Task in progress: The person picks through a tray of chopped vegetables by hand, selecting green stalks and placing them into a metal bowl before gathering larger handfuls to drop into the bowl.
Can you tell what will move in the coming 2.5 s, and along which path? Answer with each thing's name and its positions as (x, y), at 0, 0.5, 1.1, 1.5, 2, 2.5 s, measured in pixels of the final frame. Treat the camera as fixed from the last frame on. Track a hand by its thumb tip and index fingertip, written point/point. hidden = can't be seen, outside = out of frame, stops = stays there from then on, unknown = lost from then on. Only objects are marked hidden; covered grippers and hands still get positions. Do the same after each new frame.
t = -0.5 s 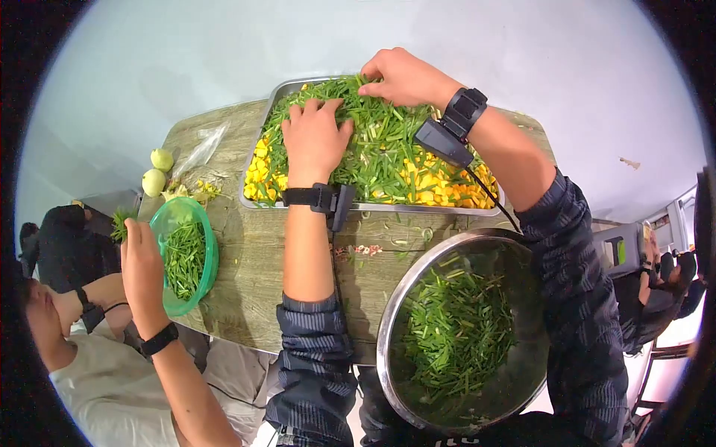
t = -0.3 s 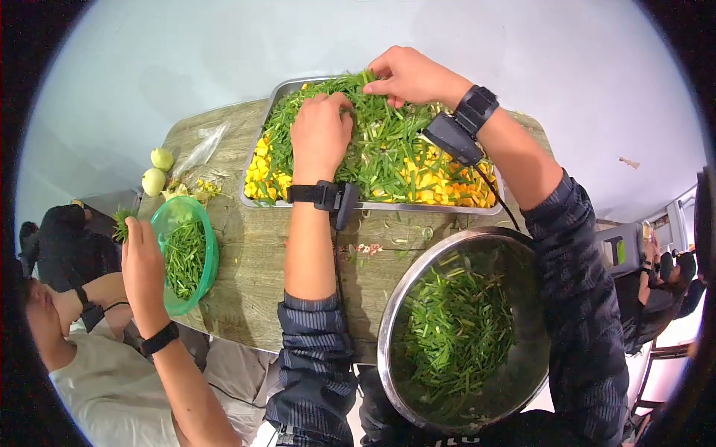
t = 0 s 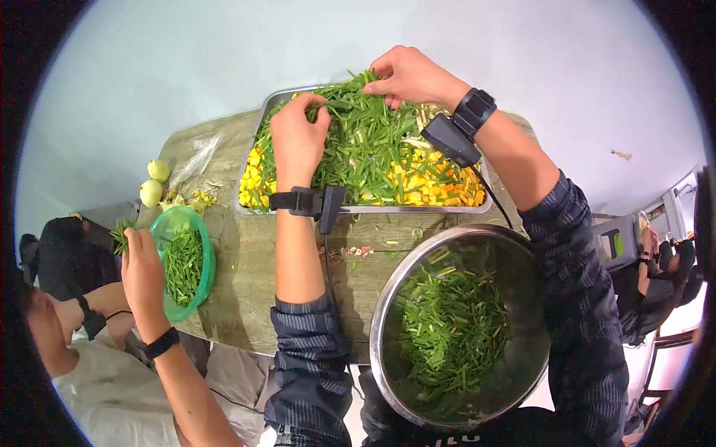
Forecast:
small bunch of green stalks and leaves: (367, 82) (482, 114) (578, 277) (580, 313) (570, 316) (556, 308)
small bunch of green stalks: (323, 108) (359, 93) (530, 289) (539, 302) hidden hidden
left hand: (323, 110)/(320, 101) (361, 93)/(366, 80) (532, 309)/(543, 304) (519, 328)/(535, 317) (516, 340)/(542, 322) (502, 368)/(523, 347)
right hand: (365, 89)/(390, 89) (481, 117)/(475, 116) (580, 286)/(565, 271) (587, 310)/(569, 301) (581, 306)/(564, 312) (579, 318)/(559, 319)

